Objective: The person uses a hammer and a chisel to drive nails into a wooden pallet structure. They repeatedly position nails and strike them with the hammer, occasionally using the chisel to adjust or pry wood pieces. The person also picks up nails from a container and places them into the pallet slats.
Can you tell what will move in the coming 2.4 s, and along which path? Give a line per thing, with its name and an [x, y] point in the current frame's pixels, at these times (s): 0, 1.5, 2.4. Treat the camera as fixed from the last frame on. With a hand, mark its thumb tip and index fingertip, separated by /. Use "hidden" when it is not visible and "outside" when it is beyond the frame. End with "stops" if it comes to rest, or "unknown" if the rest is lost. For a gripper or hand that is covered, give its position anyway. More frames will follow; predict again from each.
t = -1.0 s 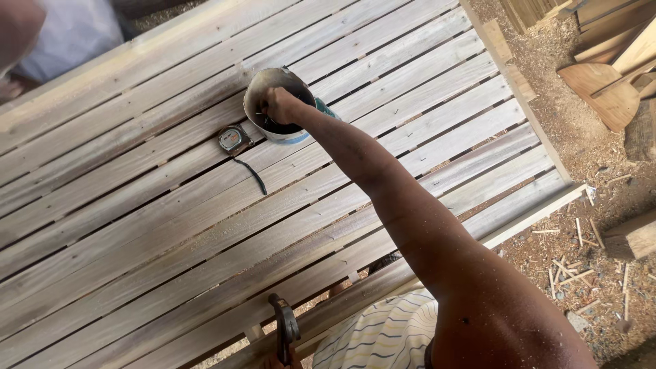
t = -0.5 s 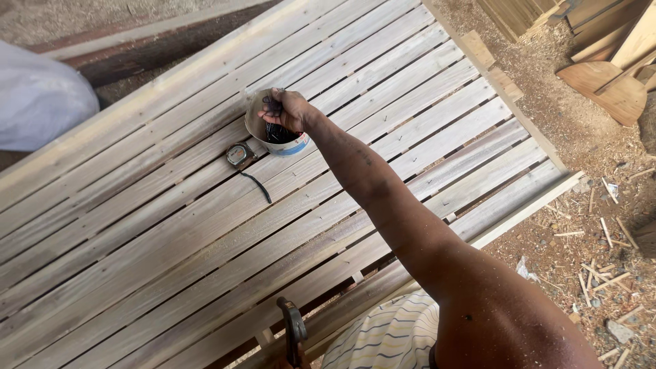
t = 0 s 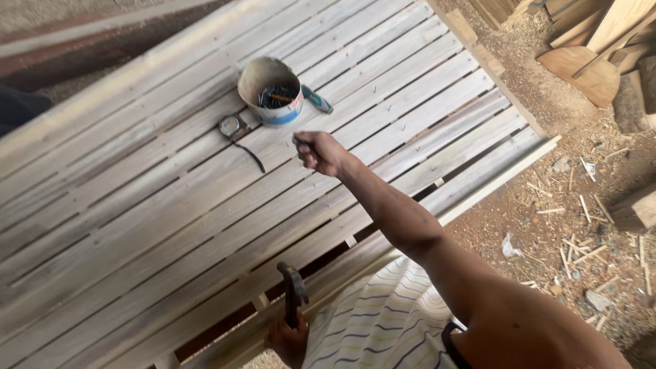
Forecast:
claw hammer with wooden handle: [292, 292] [215, 328] [173, 265]
small bunch of metal nails: [298, 142] [250, 328] [205, 198]
left hand: [299, 306]/[290, 318] [230, 336]/[222, 324] [191, 280]/[196, 291]
right hand: [296, 130]/[299, 140] [248, 325]/[249, 329] [201, 198]/[200, 194]

